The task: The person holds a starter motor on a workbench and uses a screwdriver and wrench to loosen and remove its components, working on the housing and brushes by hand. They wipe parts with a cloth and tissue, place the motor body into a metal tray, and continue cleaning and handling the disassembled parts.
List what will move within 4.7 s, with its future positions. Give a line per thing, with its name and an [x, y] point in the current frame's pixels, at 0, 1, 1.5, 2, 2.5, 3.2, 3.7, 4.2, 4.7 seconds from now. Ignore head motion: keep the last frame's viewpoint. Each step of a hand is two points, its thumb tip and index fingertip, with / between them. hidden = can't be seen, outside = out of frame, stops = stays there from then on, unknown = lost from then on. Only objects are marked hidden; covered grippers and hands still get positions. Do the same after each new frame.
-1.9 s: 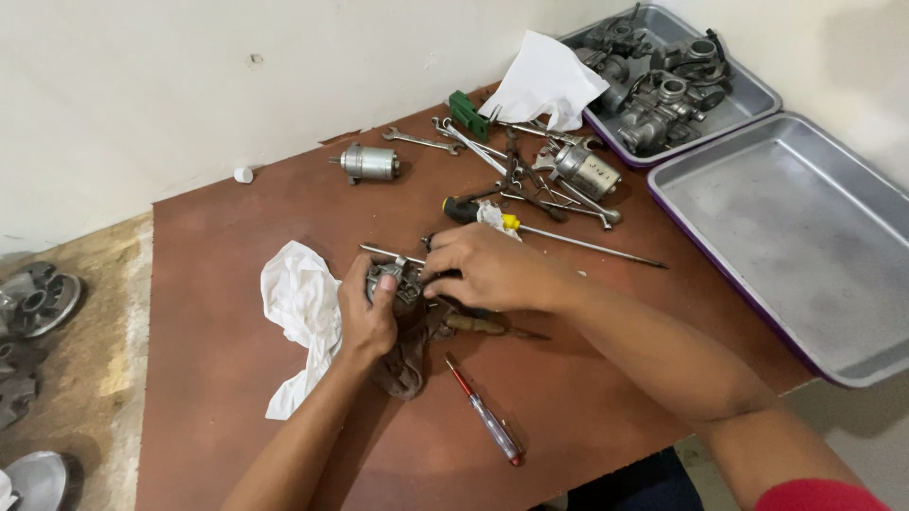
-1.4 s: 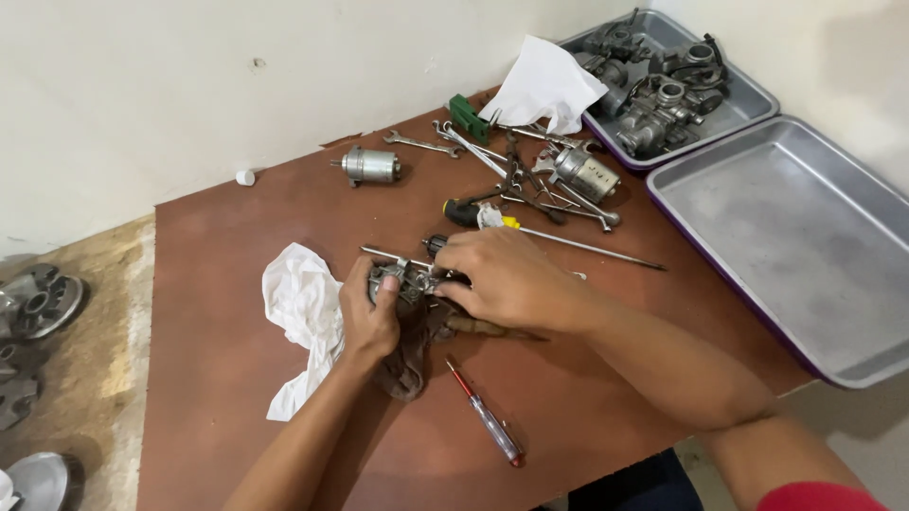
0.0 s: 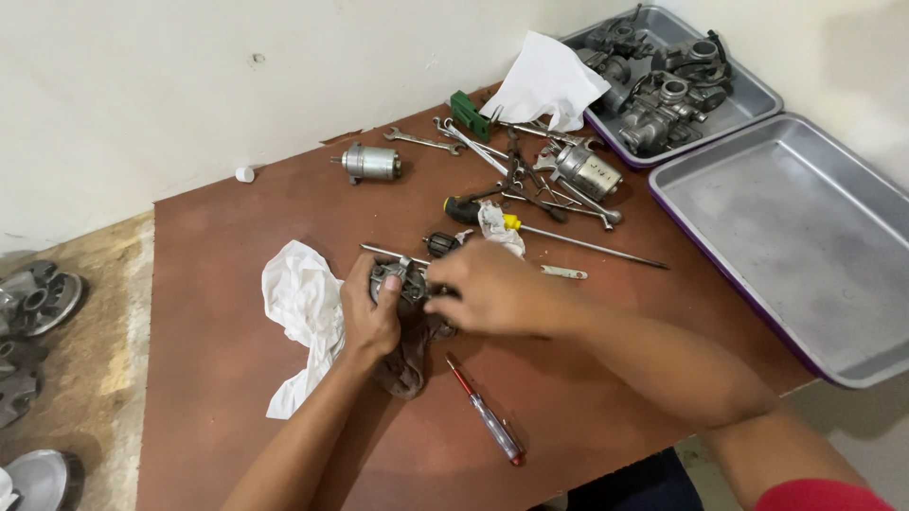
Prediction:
right hand: [437, 307]/[437, 302] [435, 286]/[440, 279] [442, 310]/[447, 297] [437, 288]/[433, 281] [448, 305]/[447, 295] [436, 315]/[439, 304] [436, 291]/[435, 281] [437, 303]/[436, 298] [443, 293]/[449, 281]

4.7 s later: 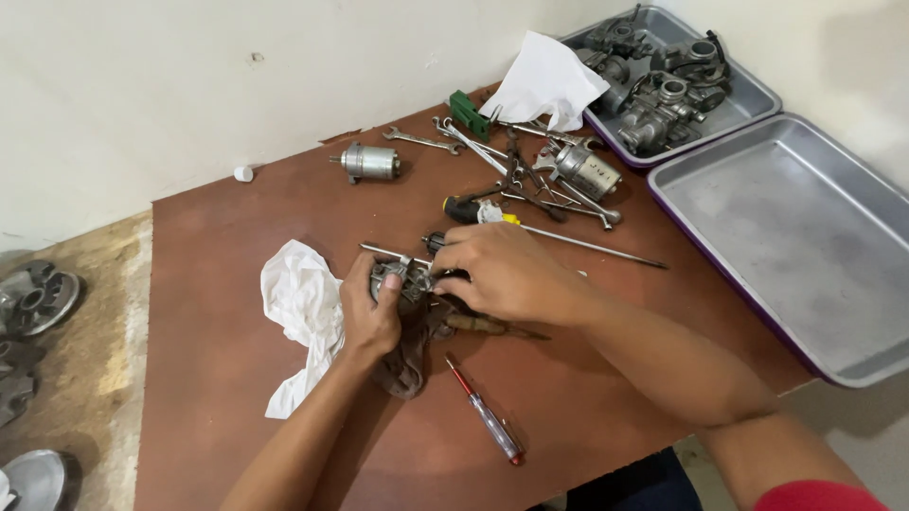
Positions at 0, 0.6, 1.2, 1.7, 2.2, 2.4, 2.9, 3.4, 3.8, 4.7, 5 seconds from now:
right hand: [443, 292]/[448, 280] [429, 312]/[440, 307] [433, 290]/[438, 281] [439, 295]/[446, 281] [432, 314]/[440, 304] [445, 293]/[452, 282] [437, 313]/[440, 305] [435, 292]/[438, 282] stops

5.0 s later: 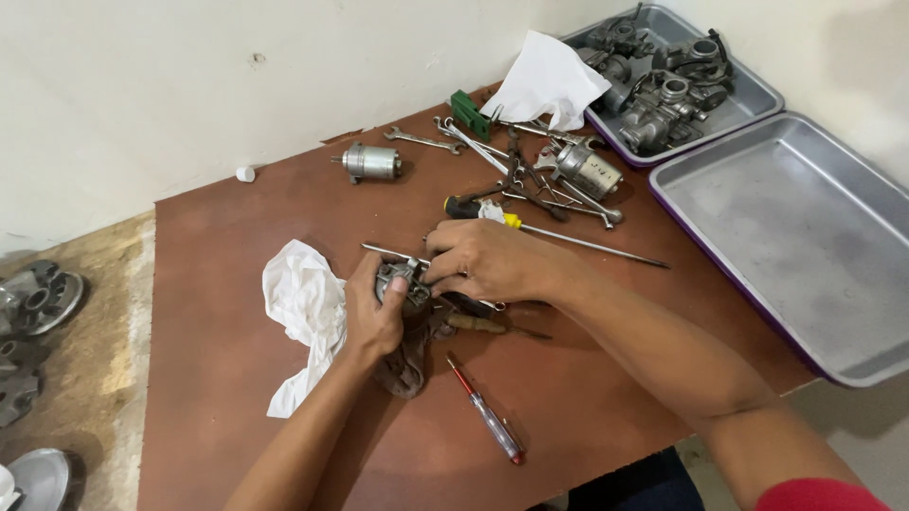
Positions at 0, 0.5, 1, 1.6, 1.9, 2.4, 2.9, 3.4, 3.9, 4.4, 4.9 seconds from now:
left hand: [407, 281]/[408, 265] [389, 274]/[393, 259] [429, 331]/[400, 244] [448, 300]/[397, 249] [442, 302]/[394, 248] [447, 309]/[406, 251] [447, 304]/[395, 252] [445, 302]/[398, 254] [452, 311]/[413, 256] stops
right hand: [431, 292]/[434, 287] [424, 296]/[437, 294] [436, 267]/[441, 261] [446, 264]/[456, 262] [448, 258]/[442, 252] [444, 264]/[434, 260] [444, 273]/[452, 271] [453, 253]/[455, 248] [452, 271]/[442, 267] stops

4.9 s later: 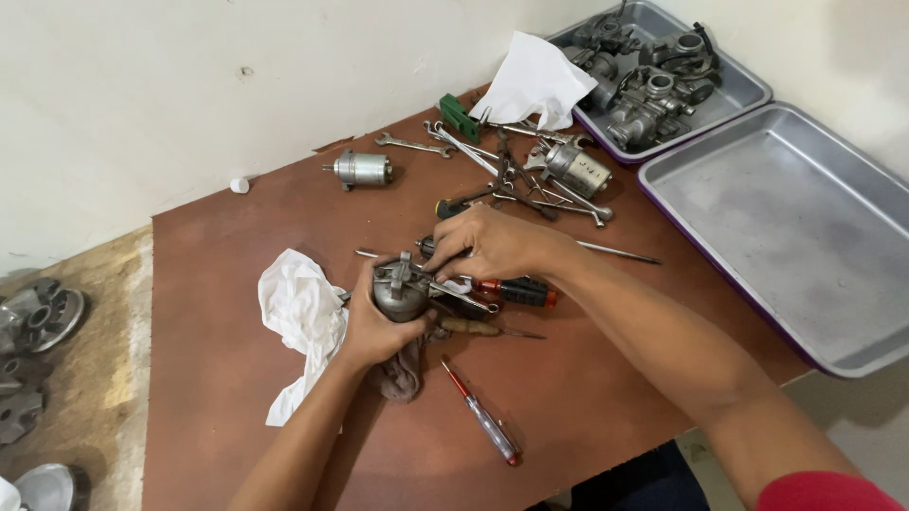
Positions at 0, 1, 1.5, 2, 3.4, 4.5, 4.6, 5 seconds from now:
dark gray starter motor: [401, 288] [394, 286] [396, 286] [377, 275] [407, 301] [439, 332] [433, 326] [431, 322]
small silver combination wrench: [463, 297] [463, 297] [463, 297] [463, 297] [469, 299] [430, 265] [426, 263] [409, 254]
left hand: [443, 318]/[406, 261] [441, 310]/[396, 257] [439, 302]/[386, 258] [424, 293]/[375, 248] [436, 347]/[427, 281] [448, 362]/[461, 301] [437, 354]/[446, 296] [424, 342]/[430, 300]
right hand: [440, 280]/[433, 277] [426, 274]/[427, 278] [430, 276]/[436, 270] [459, 241]/[463, 235] [439, 275]/[429, 244] [459, 270]/[454, 267] [455, 270]/[454, 267] [448, 266]/[456, 276]

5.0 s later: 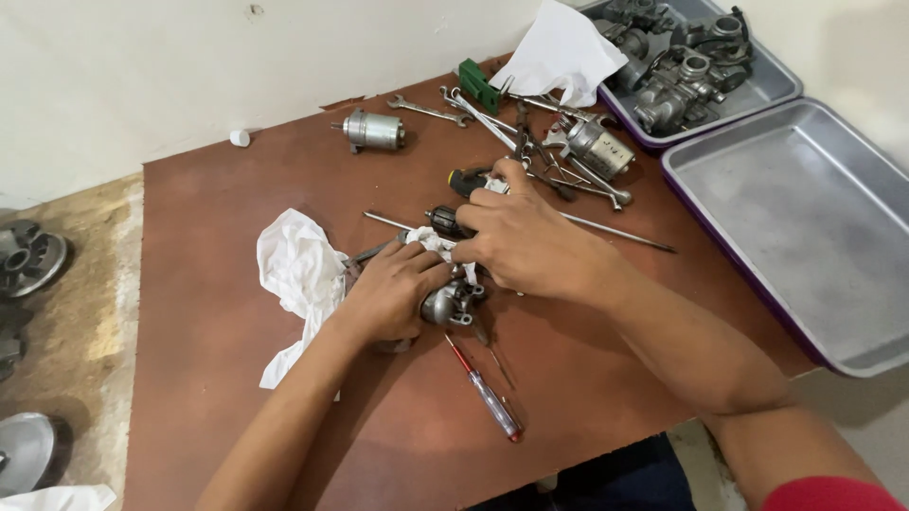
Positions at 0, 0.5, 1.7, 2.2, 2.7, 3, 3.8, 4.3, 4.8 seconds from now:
small silver combination wrench: [482, 219] [468, 206] [463, 280] [465, 275] hidden hidden hidden [467, 271] [467, 272]
left hand: [432, 320]/[443, 278] [421, 304]/[437, 271] [434, 315]/[438, 271] [438, 312]/[437, 271] [435, 311]/[435, 272] [425, 304]/[431, 278] [435, 305]/[442, 262] stops
right hand: [472, 243]/[479, 255] [456, 257]/[467, 265] [474, 277]/[459, 275] [477, 271]/[468, 267] [467, 257]/[466, 268] [454, 276]/[456, 276] [452, 271]/[469, 272] [461, 263]/[478, 257] [465, 274]/[482, 259]

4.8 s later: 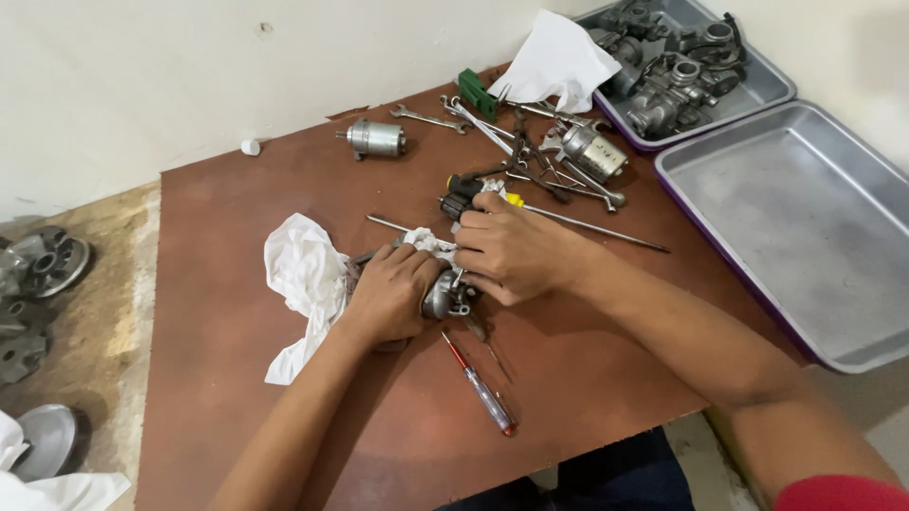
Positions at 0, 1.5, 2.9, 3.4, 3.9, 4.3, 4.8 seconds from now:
dark gray starter motor: [442, 292] [444, 291] [416, 282] [405, 189] [391, 180] [385, 185] [396, 187]
small silver combination wrench: [459, 275] [476, 244] [484, 236] stops
left hand: [437, 311]/[439, 265] [435, 314]/[443, 261] [389, 309]/[367, 217] [364, 269]/[347, 228] [363, 274]/[350, 234] stops
right hand: [458, 278]/[474, 263] [486, 242]/[489, 242] [430, 312]/[439, 264] [420, 211]/[440, 192] [402, 204]/[423, 166] [397, 211]/[417, 168] [474, 178]/[481, 178]

